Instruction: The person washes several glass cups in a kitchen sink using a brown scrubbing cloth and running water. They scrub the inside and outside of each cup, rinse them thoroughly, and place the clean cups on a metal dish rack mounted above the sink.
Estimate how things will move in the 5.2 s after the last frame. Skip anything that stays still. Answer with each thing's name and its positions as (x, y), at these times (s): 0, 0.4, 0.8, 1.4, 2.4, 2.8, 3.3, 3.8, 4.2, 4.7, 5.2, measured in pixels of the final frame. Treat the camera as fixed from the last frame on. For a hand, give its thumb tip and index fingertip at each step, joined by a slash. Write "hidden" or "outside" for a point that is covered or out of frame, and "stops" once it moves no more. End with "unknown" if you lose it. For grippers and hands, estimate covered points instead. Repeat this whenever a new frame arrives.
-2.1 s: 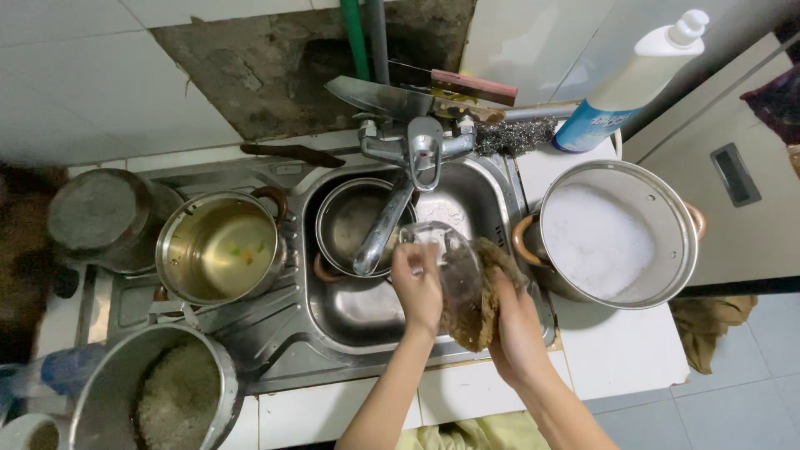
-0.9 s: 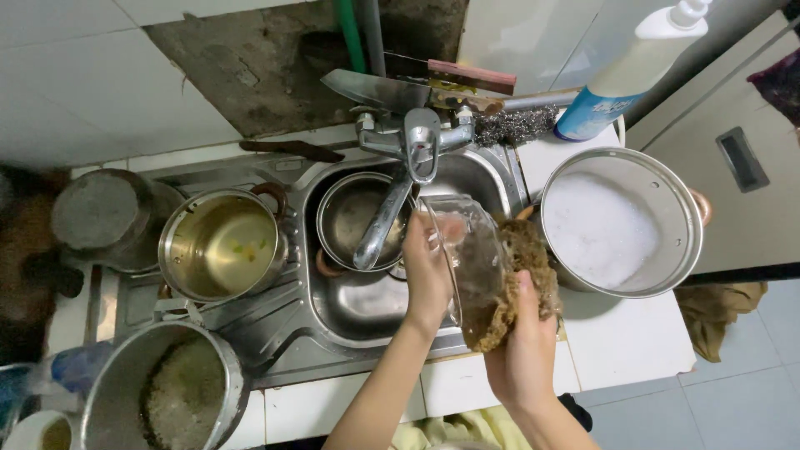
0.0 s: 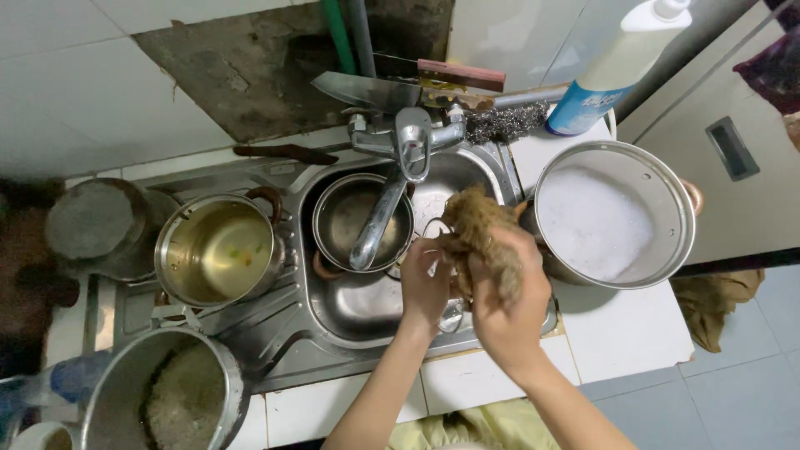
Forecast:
clear glass cup: (448, 275) (460, 288) (436, 277) (480, 312) (456, 315) (449, 278) (442, 318) (451, 263) (460, 269) (463, 263) (468, 275)
brown scrubbing cloth: (481, 238) (468, 226) (491, 246) (478, 228) (485, 248) (511, 283) (479, 247) (528, 297) (528, 258) (463, 272) (460, 275)
left hand: (439, 251)/(444, 250) (433, 245)/(459, 237) (469, 255)/(470, 242) (446, 247)/(460, 239) (436, 256)/(457, 241) (402, 242)/(426, 245) (439, 255)/(461, 244) (427, 229)/(425, 231) (451, 296)/(435, 248) (439, 253)/(432, 232) (443, 268)/(438, 247)
right hand: (474, 257)/(489, 228) (472, 255)/(473, 217) (486, 265)/(490, 240) (481, 246)/(467, 222) (491, 274)/(487, 240) (513, 303)/(514, 268) (480, 265)/(479, 233) (544, 267)/(527, 255) (554, 246)/(529, 221) (444, 277)/(434, 258) (445, 276)/(448, 261)

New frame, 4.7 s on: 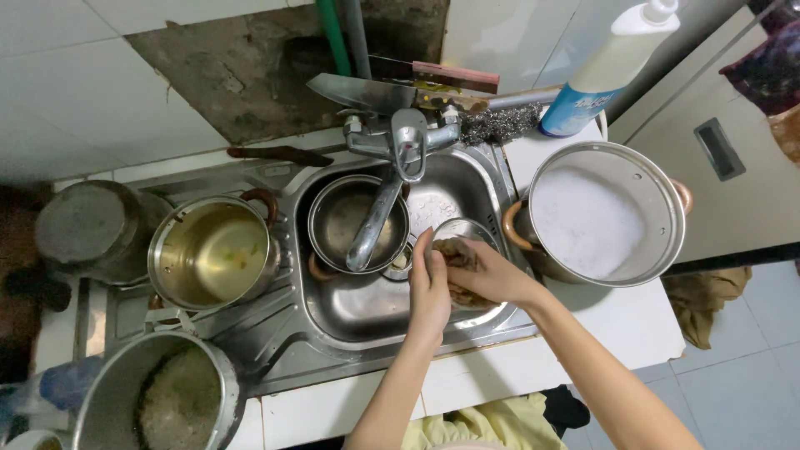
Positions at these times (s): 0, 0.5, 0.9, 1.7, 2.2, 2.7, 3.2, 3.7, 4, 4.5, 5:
clear glass cup: (460, 260) (465, 272) (463, 267) (467, 277) (472, 267) (455, 248) (451, 263) (467, 268) (474, 272) (477, 273) (441, 273)
brown scrubbing cloth: (460, 269) (458, 272) (453, 263) (465, 284) (551, 207) (498, 249) (497, 255) (499, 264) (516, 248) (526, 261) (590, 240)
left hand: (436, 250)/(429, 229) (440, 266)/(435, 245) (441, 260)/(436, 237) (440, 264)/(439, 245) (449, 279)/(442, 237) (455, 243)/(453, 235) (439, 238)/(437, 239) (456, 230)/(441, 242) (445, 231)/(438, 235) (461, 233)/(451, 236) (440, 300)/(421, 263)
right hand: (442, 274)/(431, 255) (442, 273)/(445, 258) (456, 258)/(459, 239) (454, 297)/(446, 273) (553, 226)/(544, 192) (480, 282)/(496, 252) (499, 239)/(485, 233) (509, 236)/(486, 237) (515, 236)/(499, 233) (532, 237)/(513, 238) (582, 229)/(576, 223)

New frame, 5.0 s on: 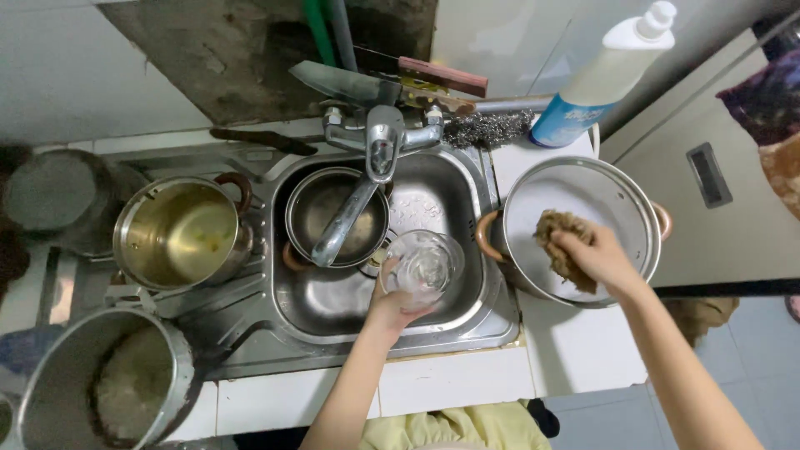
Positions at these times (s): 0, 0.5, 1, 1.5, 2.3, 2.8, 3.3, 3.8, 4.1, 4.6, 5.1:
clear glass cup: (416, 269) (379, 275) (366, 255) (359, 264) (342, 260) (346, 262) (331, 255) (336, 263) stops
brown scrubbing cloth: (565, 247) (540, 245) stops
chrome faucet lever handle: (382, 143) (382, 143) (391, 131) (371, 115) stops
left hand: (411, 295)/(398, 257) (375, 296)/(346, 267) (354, 268)/(334, 236) (336, 252)/(337, 244) (317, 245)/(322, 240) (320, 243)/(325, 234) (314, 240)/(314, 228) (316, 240)/(318, 227) (326, 242)/(333, 232) (337, 252)/(328, 239) (319, 255)/(322, 243)
right hand: (557, 235)/(553, 229) (465, 205)/(453, 205) (416, 172)/(396, 164) (368, 249)/(358, 243) (334, 246)/(329, 245) (334, 256)/(334, 265) (331, 279)/(336, 275) (355, 289)/(340, 268) (367, 281)/(348, 260) (347, 234)/(349, 230) (326, 250)/(322, 259)

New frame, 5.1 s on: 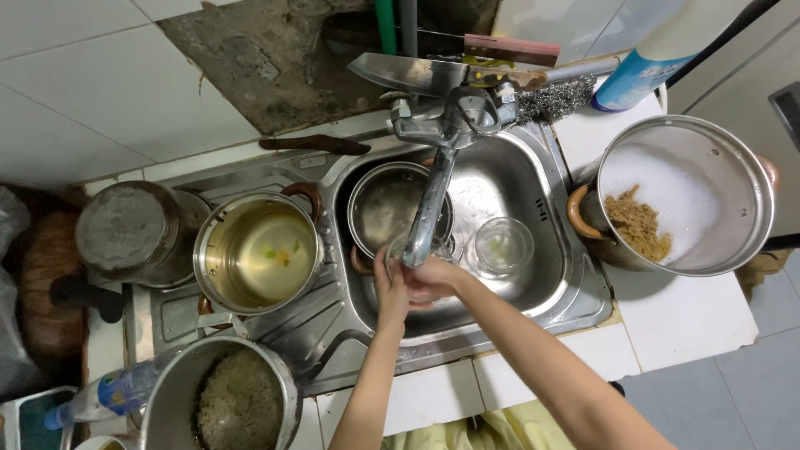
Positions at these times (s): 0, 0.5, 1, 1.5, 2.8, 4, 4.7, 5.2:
clear glass cup: (412, 267) (414, 269) (416, 270) (419, 272) (436, 277) (444, 275) (412, 267) (413, 248)
left hand: (394, 262)/(391, 248) (390, 254)/(385, 240) (395, 256)/(389, 241) (395, 255)/(391, 245) (407, 249)/(419, 246) (446, 247)/(435, 243) (422, 275)/(387, 248) (420, 264)/(384, 244)
right hand: (395, 255)/(392, 264) (395, 250)/(395, 254) (395, 260)/(396, 267) (405, 247)/(403, 250) (465, 245)/(474, 273) (477, 250)/(479, 275) (443, 242)/(438, 263) (439, 245)/(434, 253)

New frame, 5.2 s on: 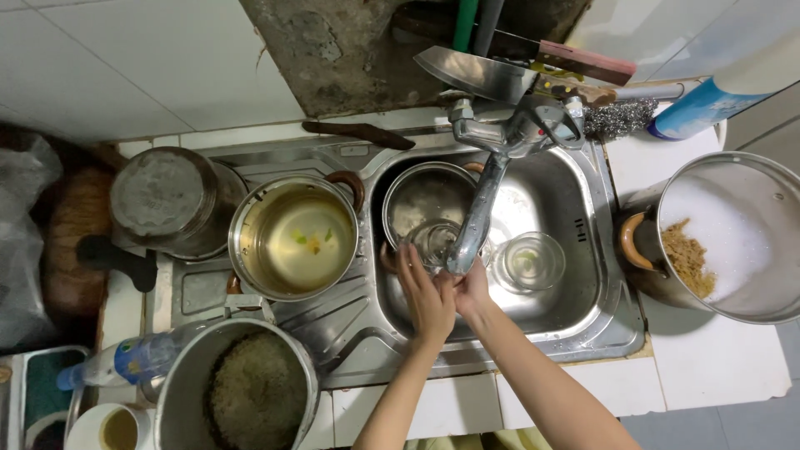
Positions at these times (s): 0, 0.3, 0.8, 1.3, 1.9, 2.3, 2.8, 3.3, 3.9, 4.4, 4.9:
clear glass cup: (436, 250) (448, 264) (457, 271) (436, 276) (439, 277) (419, 247) (436, 282) (430, 272) (448, 284) (478, 276) (453, 276)
left hand: (444, 267)/(409, 242) (430, 247)/(436, 231) (428, 255)/(430, 235) (470, 277)/(471, 257) (400, 259)/(413, 262) (388, 259)/(404, 254) (403, 258)/(410, 270) (403, 255)/(416, 261) (400, 244)/(420, 271) (460, 254)/(471, 250) (440, 259)/(447, 253)
right hand: (461, 249)/(456, 256) (472, 262)/(470, 268) (480, 263)/(479, 275) (466, 260)/(445, 267) (462, 241)/(462, 258) (441, 257)/(443, 240) (417, 264)/(415, 252) (433, 282)/(443, 259) (443, 262)/(443, 257) (493, 278)/(480, 279) (453, 264)/(455, 270)

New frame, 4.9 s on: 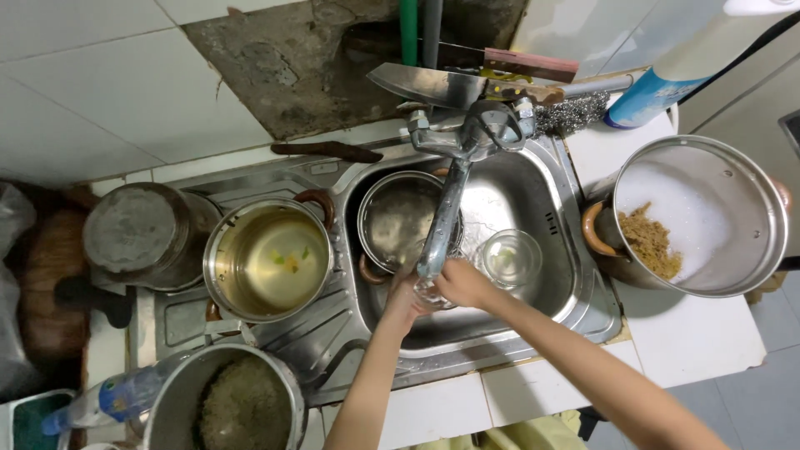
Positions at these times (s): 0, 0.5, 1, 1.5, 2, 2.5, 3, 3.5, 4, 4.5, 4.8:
clear glass cup: (434, 285) (413, 272) (413, 272) (404, 274) (419, 276) (391, 259) (416, 266) (410, 249) (371, 263) (269, 257) (201, 225)
chrome faucet lever handle: (496, 125) (496, 125) (496, 125) (496, 125) (496, 125) (496, 125) (496, 125) (496, 125) (456, 143) (466, 132) (466, 132)
left hand: (420, 270)/(427, 262) (391, 264)/(400, 262) (387, 262)/(391, 260) (384, 261)/(384, 250) (385, 265)/(389, 256) (387, 270)/(364, 238) (401, 261)/(393, 249) (408, 269)/(398, 250) (376, 292)/(350, 262) (276, 278)/(231, 255) (194, 250)/(159, 229)
right hand: (432, 274)/(435, 279) (402, 260)/(395, 261) (394, 263)/(392, 263) (391, 262)/(390, 269) (396, 274)/(393, 265) (431, 301)/(404, 284) (401, 253)/(397, 251) (485, 180)/(481, 152) (476, 199)/(457, 158) (479, 193)/(463, 145) (479, 196)/(459, 144)

